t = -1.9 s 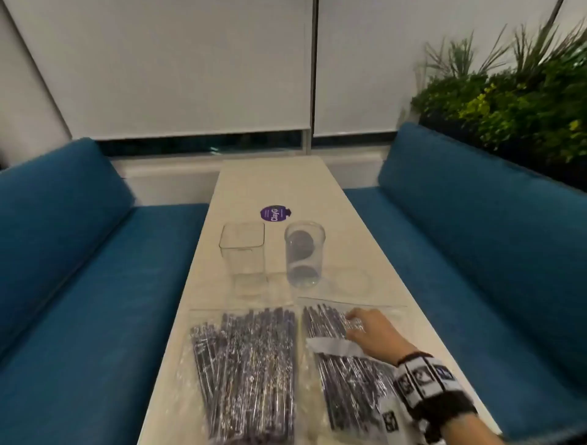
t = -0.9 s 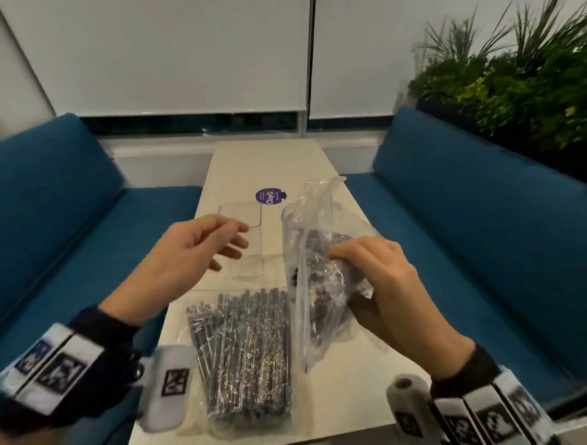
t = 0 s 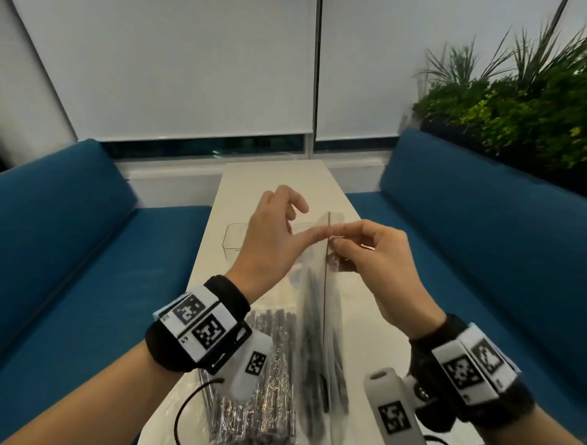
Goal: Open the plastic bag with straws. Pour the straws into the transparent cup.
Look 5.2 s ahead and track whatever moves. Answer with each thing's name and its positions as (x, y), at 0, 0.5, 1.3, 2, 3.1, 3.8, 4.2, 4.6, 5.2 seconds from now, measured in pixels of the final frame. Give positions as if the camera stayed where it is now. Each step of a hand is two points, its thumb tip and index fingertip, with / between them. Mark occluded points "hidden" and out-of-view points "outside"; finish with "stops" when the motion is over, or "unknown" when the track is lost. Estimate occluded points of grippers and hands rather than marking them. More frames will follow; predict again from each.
clear zip bag with white label: (321, 330) (309, 314) (297, 342) (308, 346) (312, 289) (330, 292) (333, 305) (318, 315) (321, 305)
bunch of thin wrapped black straws: (319, 353) (310, 324) (298, 342) (309, 356) (310, 293) (341, 308) (340, 308) (323, 302) (315, 296)
left hand: (333, 224)/(310, 213) (314, 239)/(312, 230) (308, 245)/(318, 249) (304, 252)/(314, 254) (279, 277)/(278, 246) (322, 311)/(294, 237) (323, 309)/(291, 250) (313, 309)/(278, 259) (340, 331)/(286, 259)
right hand: (336, 242)/(328, 233) (323, 239)/(315, 230) (318, 234)/(324, 256) (325, 258)/(323, 269) (366, 298)/(351, 292) (354, 289)/(354, 302) (360, 297)/(353, 309) (356, 335)/(346, 294) (362, 334)/(349, 303)

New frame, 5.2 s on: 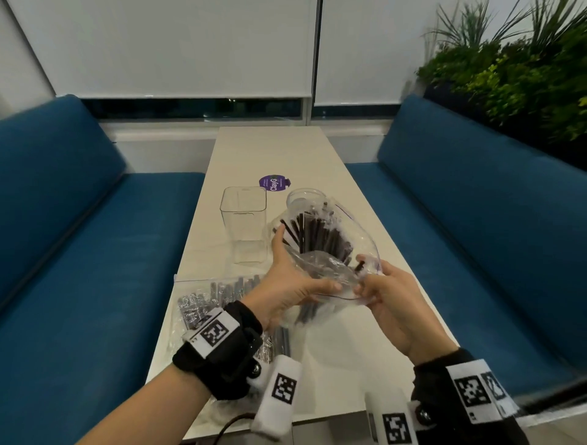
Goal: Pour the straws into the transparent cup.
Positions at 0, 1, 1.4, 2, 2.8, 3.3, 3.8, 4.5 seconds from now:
clear zip bag with white label: (323, 266) (343, 308) (358, 307) (385, 278) (352, 130) (319, 123) (318, 126) (312, 133)
bunch of thin wrapped black straws: (317, 257) (345, 305) (362, 301) (377, 264) (350, 134) (318, 134) (316, 139) (311, 154)
left hand: (342, 291)/(288, 221) (337, 332)/(310, 236) (327, 252)/(333, 265) (378, 280)/(383, 259) (355, 144)/(339, 144) (328, 150)/(332, 126) (321, 146)/(320, 129) (314, 154)/(311, 135)
right hand: (363, 294)/(350, 265) (375, 285)/(361, 282) (376, 263)/(367, 272) (425, 235)/(397, 242) (362, 150)/(346, 154) (322, 150)/(319, 116) (318, 139)/(320, 126) (314, 142)/(317, 134)

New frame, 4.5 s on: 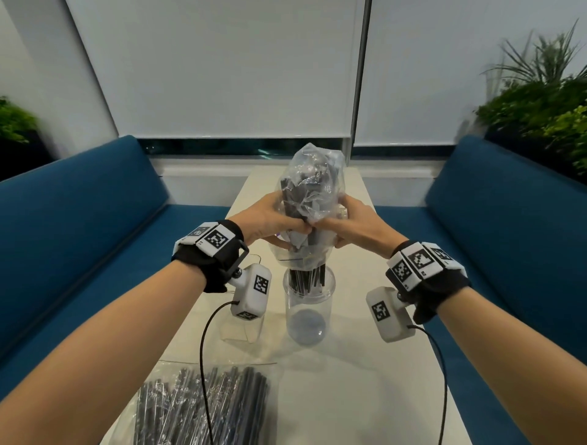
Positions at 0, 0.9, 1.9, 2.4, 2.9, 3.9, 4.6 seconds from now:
bunch of thin wrapped black straws: (308, 229) (312, 234) (308, 236) (309, 261) (310, 267) (309, 272) (308, 282)
left hand: (310, 233)/(311, 204) (319, 235)/(316, 209) (303, 200)/(294, 192) (299, 202)/(291, 189) (301, 204)/(285, 201) (288, 202)/(280, 196) (274, 192)/(274, 193)
right hand: (309, 218)/(322, 202) (318, 220)/(325, 201) (331, 189)/(332, 193) (328, 195)/(330, 194) (339, 189)/(336, 193) (331, 202)/(329, 199) (344, 200)/(343, 191)

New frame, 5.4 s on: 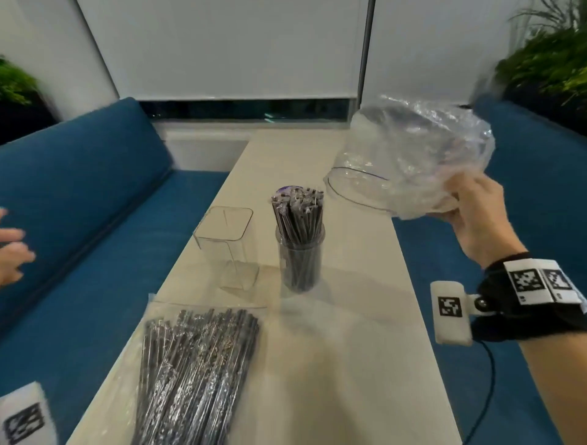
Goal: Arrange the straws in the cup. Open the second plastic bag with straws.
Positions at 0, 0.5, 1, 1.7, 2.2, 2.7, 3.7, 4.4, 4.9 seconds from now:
clear zip bag: (191, 374) (191, 374) (191, 374) (191, 374) (191, 374) (191, 374) (191, 374) (191, 374) (160, 368)
bunch of thick wrapped black straws: (194, 376) (194, 376) (194, 376) (194, 376) (194, 376) (194, 376) (194, 376) (194, 376) (164, 370)

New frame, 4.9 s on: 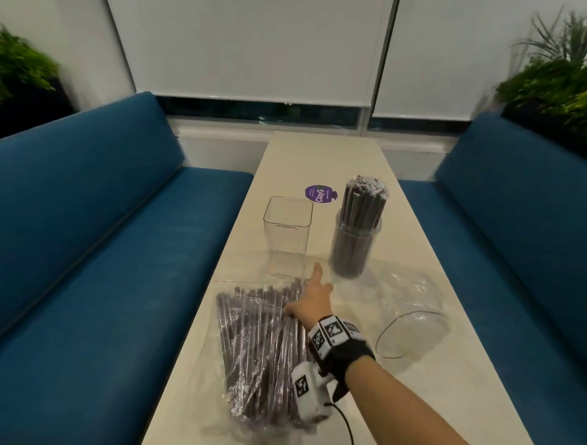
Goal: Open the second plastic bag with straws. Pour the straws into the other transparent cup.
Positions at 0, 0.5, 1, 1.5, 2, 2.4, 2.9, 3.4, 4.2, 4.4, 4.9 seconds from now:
clear zip bag: (246, 336) (225, 325) (194, 309) (195, 296) (230, 288) (222, 304) (213, 311) (216, 314) (213, 286) (212, 284) (216, 308)
bunch of thick wrapped black straws: (249, 337) (228, 325) (198, 309) (192, 307) (232, 298) (222, 315) (211, 311) (216, 317) (211, 289) (215, 303) (213, 297)

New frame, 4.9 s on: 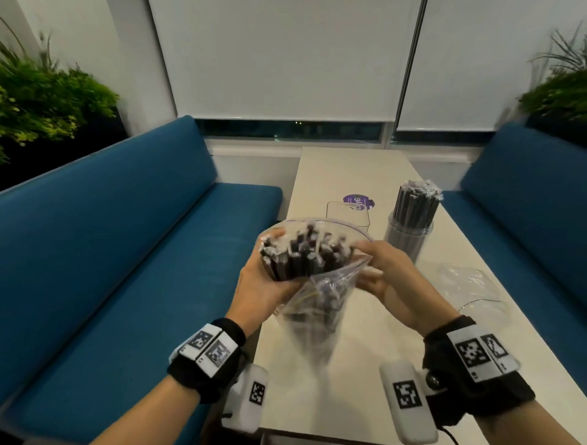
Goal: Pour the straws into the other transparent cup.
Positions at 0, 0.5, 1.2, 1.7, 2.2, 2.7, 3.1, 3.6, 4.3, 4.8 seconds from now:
clear zip bag: (315, 289) (312, 290) (312, 306) (323, 325) (314, 325) (340, 279) (372, 177) (341, 122) (356, 141) (357, 136)
bunch of thick wrapped black straws: (312, 280) (314, 290) (298, 310) (312, 327) (321, 292) (340, 244) (369, 187) (347, 130) (355, 156) (356, 150)
left hand: (311, 278)/(287, 232) (286, 251)/(293, 233) (298, 296)/(310, 259) (311, 304)/(313, 294) (312, 308)/(308, 273) (329, 252)/(315, 224) (366, 184)/(344, 120) (355, 158)/(351, 141) (362, 154)/(359, 137) (359, 149)/(359, 134)
right hand: (356, 245)/(349, 251) (369, 293)/(344, 265) (367, 266)/(358, 285) (340, 267)/(313, 272) (317, 318)/(335, 276) (339, 276)/(362, 245) (369, 170)/(377, 154) (383, 140)/(372, 141) (363, 149)/(366, 140) (372, 132)/(376, 125)

